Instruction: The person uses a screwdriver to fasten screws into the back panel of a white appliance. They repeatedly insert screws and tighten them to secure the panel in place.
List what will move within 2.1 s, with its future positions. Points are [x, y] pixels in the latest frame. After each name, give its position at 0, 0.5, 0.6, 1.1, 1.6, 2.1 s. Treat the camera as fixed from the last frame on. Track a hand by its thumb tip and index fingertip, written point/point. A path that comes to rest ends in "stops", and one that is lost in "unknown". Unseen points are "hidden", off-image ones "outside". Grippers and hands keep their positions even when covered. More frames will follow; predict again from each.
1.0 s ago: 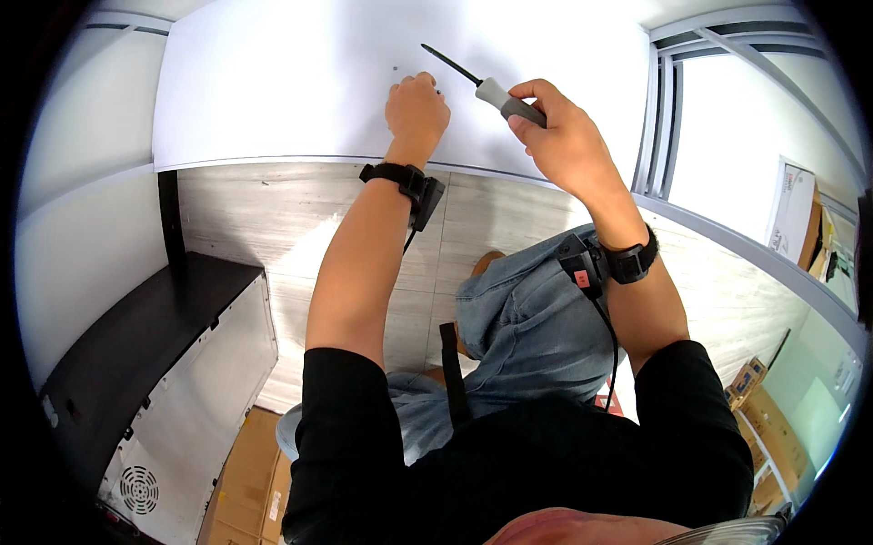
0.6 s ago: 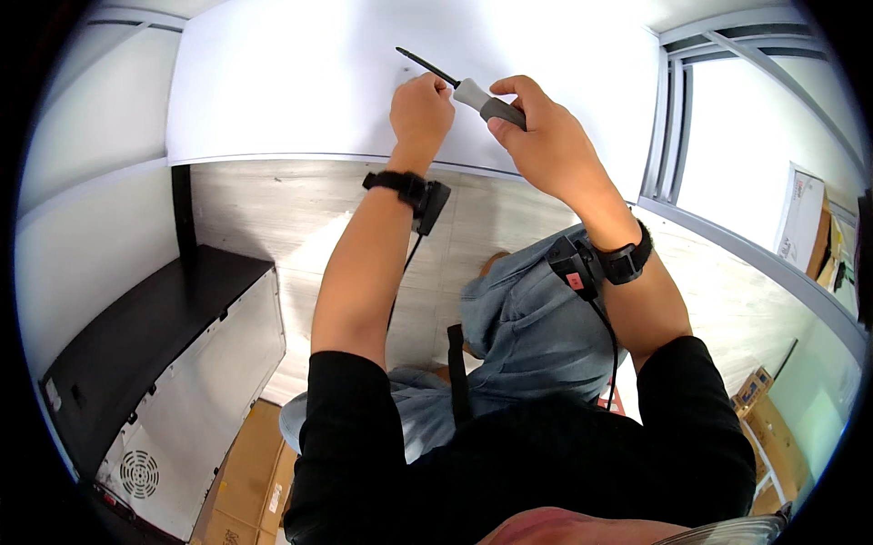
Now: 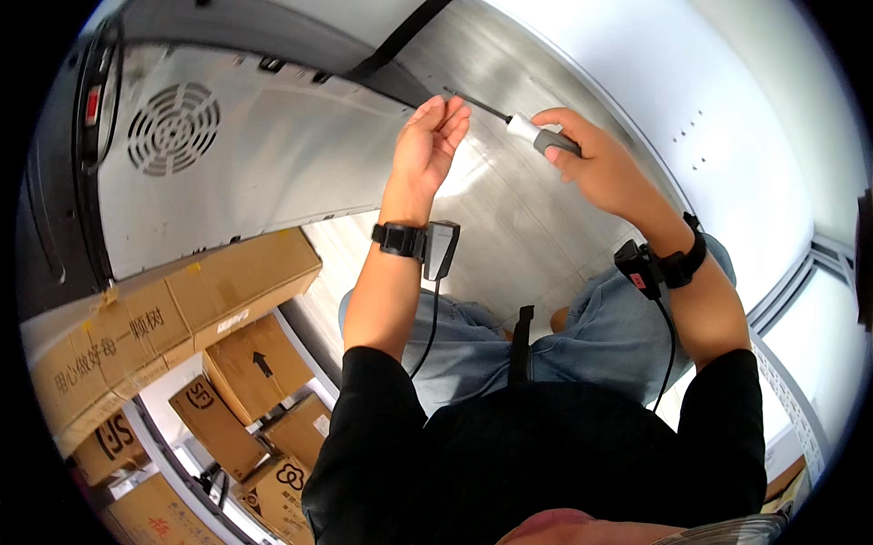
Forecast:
gray-handled screwdriver: [522, 128] [500, 163] [504, 164] [529, 167] [516, 169] [513, 168]
small metal screw: hidden [418, 132] [421, 133] [450, 143] hidden hidden
left hand: [442, 103]/[451, 100] [410, 137]/[420, 134] [414, 136]/[424, 134] [444, 139]/[456, 140] [459, 107]/[473, 108] [461, 105]/[467, 104]
right hand: [558, 153]/[546, 128] [533, 185]/[515, 161] [535, 182]/[519, 158] [561, 185]/[544, 162] [527, 189]/[525, 181] [526, 187]/[521, 178]

